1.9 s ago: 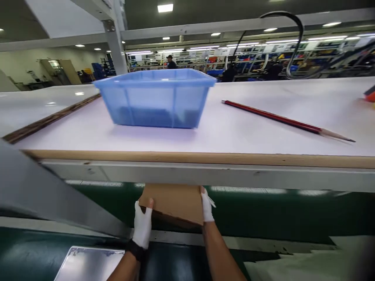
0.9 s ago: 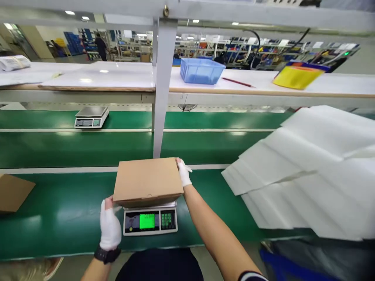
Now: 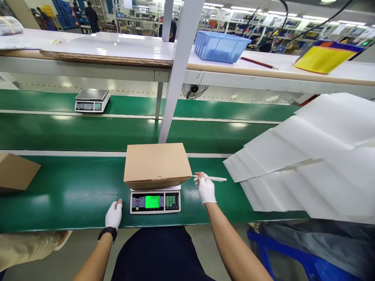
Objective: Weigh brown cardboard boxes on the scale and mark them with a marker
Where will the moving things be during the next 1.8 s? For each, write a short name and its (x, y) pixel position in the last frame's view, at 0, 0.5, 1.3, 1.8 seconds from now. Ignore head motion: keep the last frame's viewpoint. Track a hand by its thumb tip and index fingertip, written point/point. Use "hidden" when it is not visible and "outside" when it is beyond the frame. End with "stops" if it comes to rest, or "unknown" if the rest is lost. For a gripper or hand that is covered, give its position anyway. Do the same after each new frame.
white marker pen: (210, 178) (208, 154) (171, 151) (172, 151)
right hand: (201, 172)/(195, 175) (188, 152)/(188, 158) (159, 153)/(160, 160) (160, 153)/(161, 159)

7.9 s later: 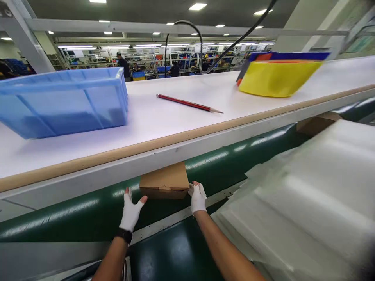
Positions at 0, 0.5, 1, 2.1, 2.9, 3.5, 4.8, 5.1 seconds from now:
brown cardboard box: (165, 182) (161, 194) outside outside outside hidden outside outside
white marker pen: (192, 187) hidden hidden outside outside outside hidden outside
left hand: (143, 197)/(128, 189) (158, 202)/(130, 192) outside outside unknown

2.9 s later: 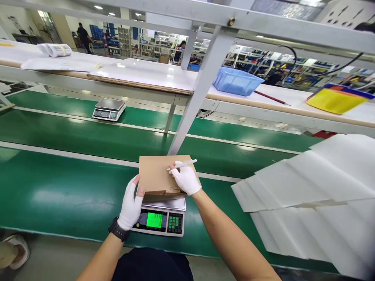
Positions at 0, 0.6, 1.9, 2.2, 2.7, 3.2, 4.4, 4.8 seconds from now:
white marker pen: (182, 165) (183, 165) (188, 197) (188, 189) (186, 189) (189, 188) (191, 190) (188, 187)
right hand: (171, 165)/(170, 172) (173, 166)/(172, 171) (186, 198)/(182, 193) (180, 191)/(179, 195) (180, 191)/(181, 198) stops

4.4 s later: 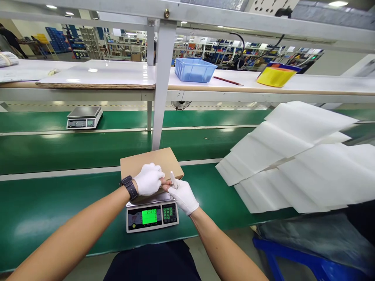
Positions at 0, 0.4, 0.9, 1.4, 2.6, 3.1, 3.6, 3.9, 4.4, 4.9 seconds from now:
white marker pen: (173, 180) (170, 177) (170, 176) hidden (185, 182) (179, 182) (181, 184) (168, 178) (168, 177) (166, 182)
left hand: (164, 179)/(158, 183) (154, 167)/(151, 156) (154, 167)/(149, 155) (154, 166)/(149, 156) (125, 160)/(118, 157) (122, 160)/(119, 160) (134, 158)/(127, 150) (140, 155)/(136, 161) (144, 159)/(139, 157) (146, 162)/(143, 153)

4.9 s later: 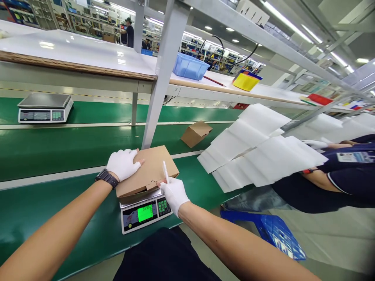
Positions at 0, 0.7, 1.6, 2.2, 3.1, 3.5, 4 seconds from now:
white marker pen: (166, 179) (164, 186) (158, 198) (164, 196) (166, 183) (168, 178) (166, 176)
left hand: (143, 160)/(137, 151) (144, 160)/(138, 151) (156, 188)/(147, 156) (157, 190)/(147, 156) (158, 191)/(147, 156) (157, 192)/(147, 157) (157, 189)/(147, 158)

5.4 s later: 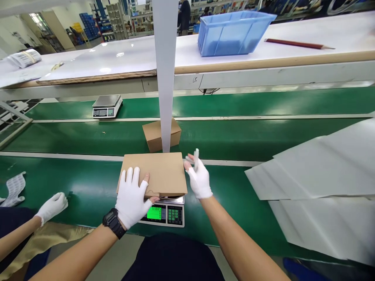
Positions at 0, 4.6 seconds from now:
brown cardboard box: (154, 175) (35, 190)
white marker pen: (196, 160) (224, 171)
left hand: (158, 197)/(148, 176) (111, 186)/(115, 179)
right hand: (185, 165)/(186, 159) (202, 165)/(203, 171)

